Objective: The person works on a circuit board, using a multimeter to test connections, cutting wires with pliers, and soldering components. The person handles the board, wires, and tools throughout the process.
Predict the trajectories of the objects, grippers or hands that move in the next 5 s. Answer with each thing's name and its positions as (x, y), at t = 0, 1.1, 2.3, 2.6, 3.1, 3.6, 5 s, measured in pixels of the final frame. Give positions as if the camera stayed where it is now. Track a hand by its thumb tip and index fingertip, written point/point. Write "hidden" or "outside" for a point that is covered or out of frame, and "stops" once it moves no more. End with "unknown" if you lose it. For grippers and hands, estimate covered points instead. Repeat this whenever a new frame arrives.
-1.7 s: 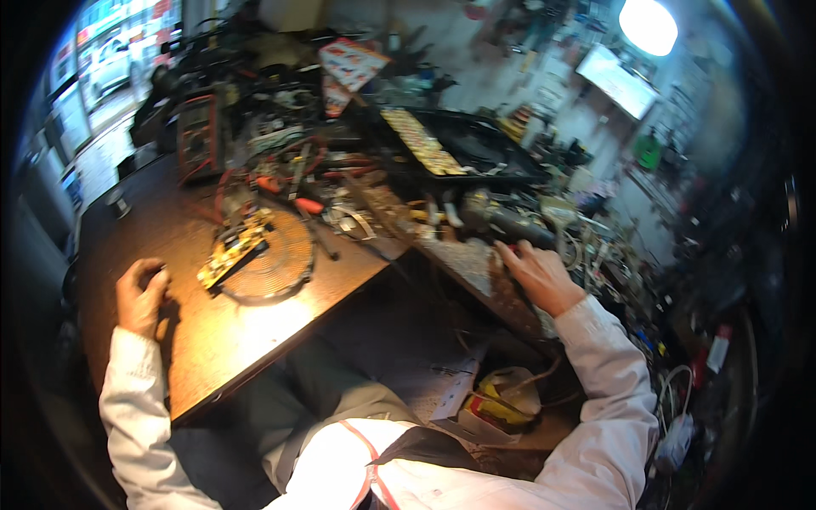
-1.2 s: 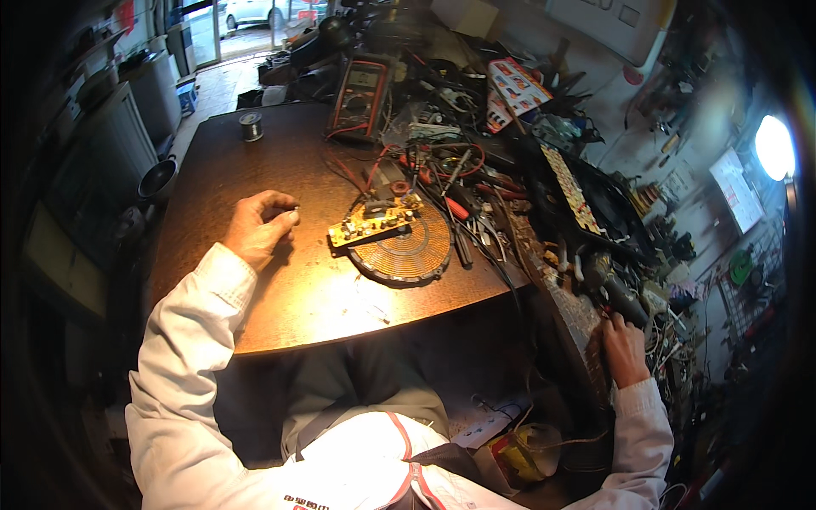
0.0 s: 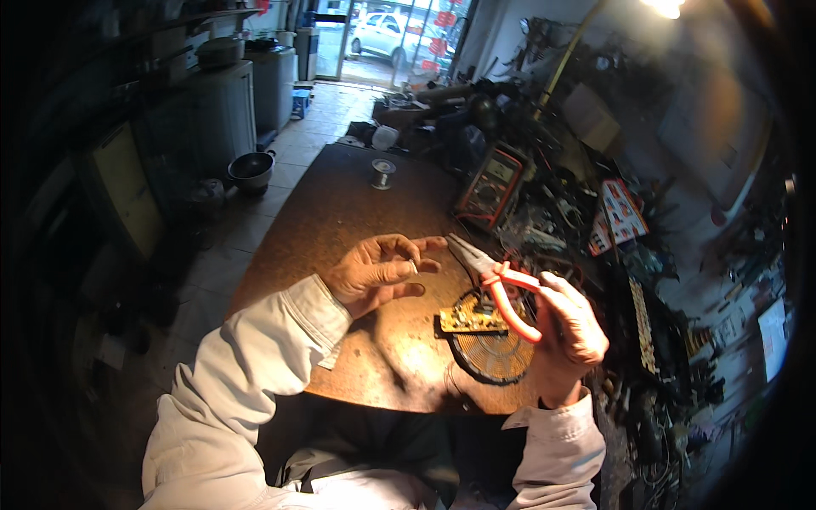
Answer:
red-handled needle-nose pliers: (497, 277) (443, 282) (436, 292) stops
tiny electronic component: (414, 268) (395, 242) (401, 250) (403, 250) (402, 250) (403, 249) (399, 241)
left hand: (406, 270)/(414, 258) (394, 251)/(393, 238) (392, 255)/(396, 243) (393, 253)/(396, 242) (393, 254)/(396, 242) (394, 253)/(395, 243) (387, 238)/(389, 234)
right hand: (547, 303)/(547, 289) (429, 292)/(433, 306) (431, 304)/(438, 297) (435, 305)/(444, 298) (422, 300)/(432, 305) (427, 298)/(434, 304) (429, 299)/(440, 298)

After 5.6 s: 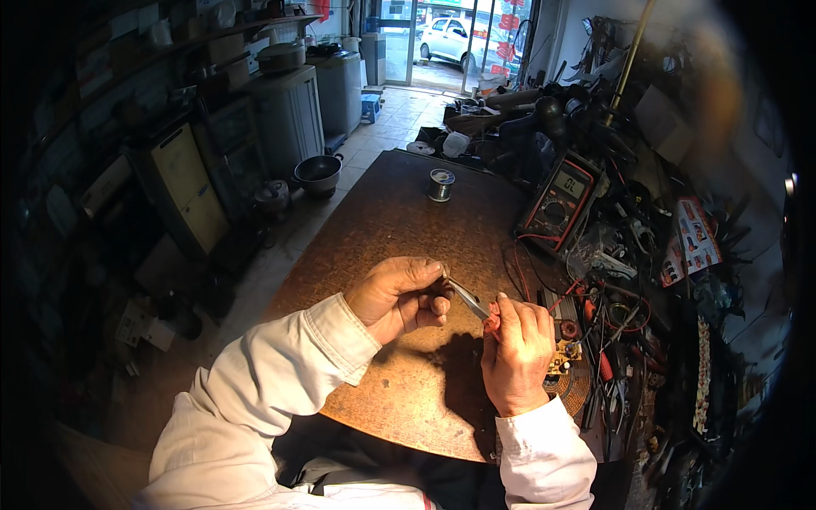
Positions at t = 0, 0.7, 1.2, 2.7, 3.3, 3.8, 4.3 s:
red-handled needle-nose pliers: (488, 316) (490, 317) (490, 327) (490, 313) (490, 316) (498, 309) (446, 338)
left hand: (427, 260)/(445, 273) (430, 270)/(450, 280) (434, 277)/(451, 288) (447, 286)/(448, 269) (445, 287)/(445, 272) (441, 271)/(442, 263) (433, 264)/(434, 256)
right hand: (491, 326)/(503, 295) (495, 319)/(508, 293) (493, 321)/(501, 310) (492, 328)/(498, 302) (497, 324)/(500, 311) (498, 330)/(506, 300) (456, 343)/(464, 326)

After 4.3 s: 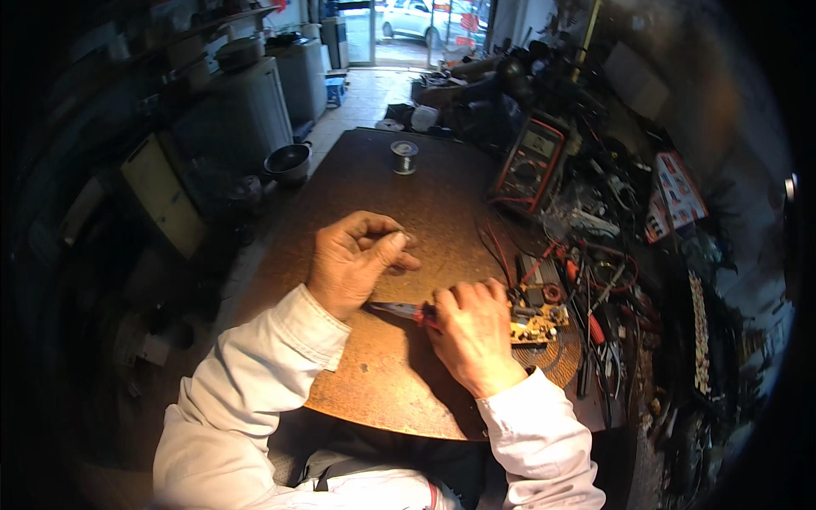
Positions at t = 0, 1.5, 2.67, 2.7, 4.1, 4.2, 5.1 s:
red-handled needle-nose pliers: (423, 315) hidden (357, 292) stops
yellow circuit board with heatsink: (535, 315) (541, 318) (454, 315) (452, 316) (490, 319) (495, 321) (472, 332)
tiny electronic component: (407, 237) hidden (404, 259) (410, 268) hidden hidden hidden
left hand: (399, 239)/(400, 230) (468, 338)/(473, 325) (397, 264)/(397, 251) (404, 273)/(405, 259) (469, 325)/(476, 310) (467, 325)/(476, 311) (473, 320)/(487, 309)
right hand: (437, 319)/(443, 300) (555, 322)/(559, 293) (497, 346)/(508, 301) (504, 346)/(514, 307) (516, 343)/(525, 326) (517, 343)/(526, 325) (524, 336)/(531, 316)

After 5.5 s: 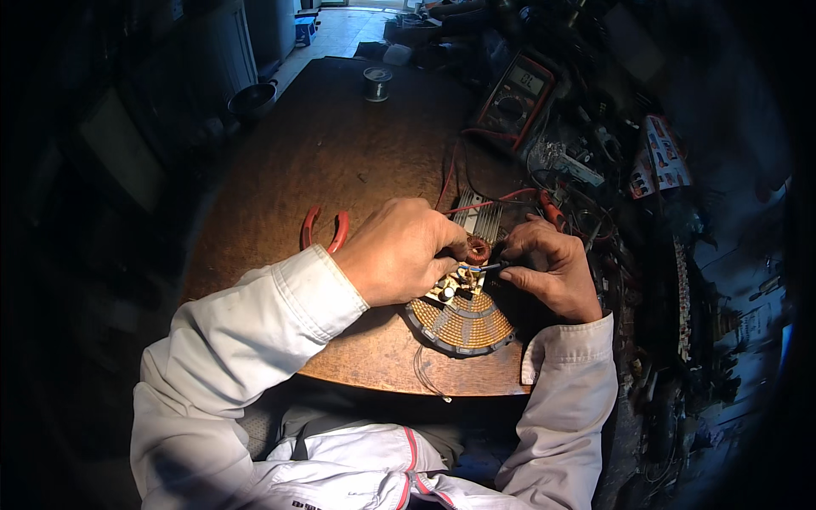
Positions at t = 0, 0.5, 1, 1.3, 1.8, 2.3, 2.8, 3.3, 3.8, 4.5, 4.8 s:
left hand: (452, 265)/(459, 251) (442, 276)/(452, 261) (441, 278)/(451, 262) (439, 278)/(450, 260) (438, 280)/(454, 261) (427, 274)/(451, 252) (438, 271)/(449, 250) (437, 272)/(445, 252) (441, 270)/(436, 253) (438, 263)/(427, 250) (438, 261)/(424, 246)

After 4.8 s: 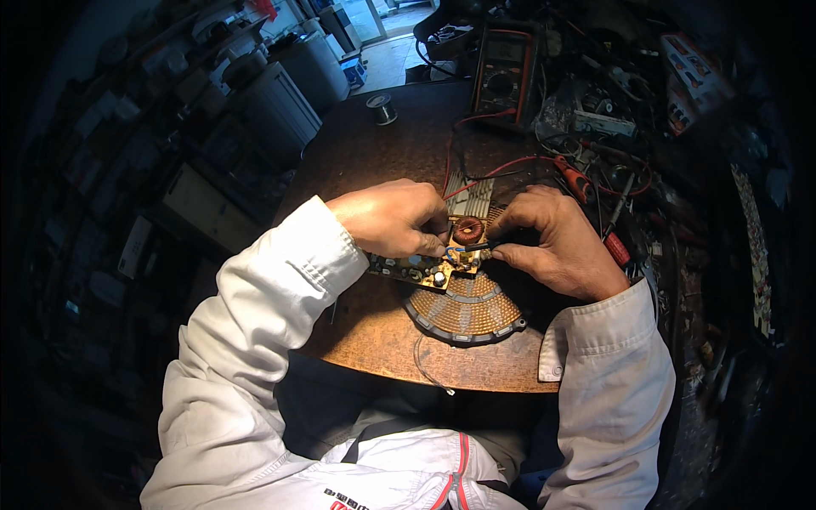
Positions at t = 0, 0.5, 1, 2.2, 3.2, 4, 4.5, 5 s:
left hand: (440, 252)/(433, 241) (440, 258)/(436, 239) (439, 259)/(440, 245) (445, 271)/(449, 247) (440, 272)/(445, 250) (448, 266)/(452, 245) stops
right hand: (496, 258)/(493, 239) (495, 258)/(494, 240) (500, 261)/(502, 240) (502, 261)/(503, 241) (618, 157)/(617, 144) (625, 247)/(629, 236) (652, 270)/(663, 267) (651, 293)/(664, 288)

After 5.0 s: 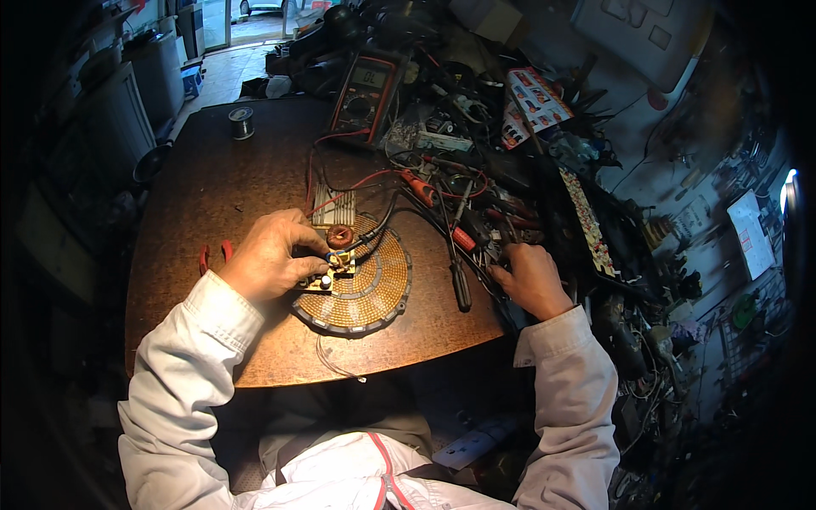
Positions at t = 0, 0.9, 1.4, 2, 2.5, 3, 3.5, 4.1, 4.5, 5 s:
red-handled needle-nose pliers: (210, 259) (210, 259) (210, 259) (210, 259) (213, 267) (216, 275) (411, 96) (385, 230) (405, 246) (408, 225)
yellow circuit board with heatsink: (330, 255) (329, 253) (324, 256) (347, 254) (345, 254) (343, 255) (341, 256) (321, 257) stops
left hand: (322, 272)/(321, 250) (321, 271)/(322, 249) (314, 275)/(316, 252) (336, 268)/(337, 252) (341, 259)/(354, 242) (334, 271)/(348, 259) (336, 276)/(334, 257) (314, 283)/(314, 261) stops
right hand: (498, 268)/(508, 262) (481, 294)/(487, 288) (479, 257)/(489, 253) (419, 233)/(415, 219) (232, 252)/(218, 253) (246, 256)/(234, 244) (427, 110)/(400, 99) (408, 240)/(415, 234) (429, 256)/(433, 250) (431, 237)/(439, 234)

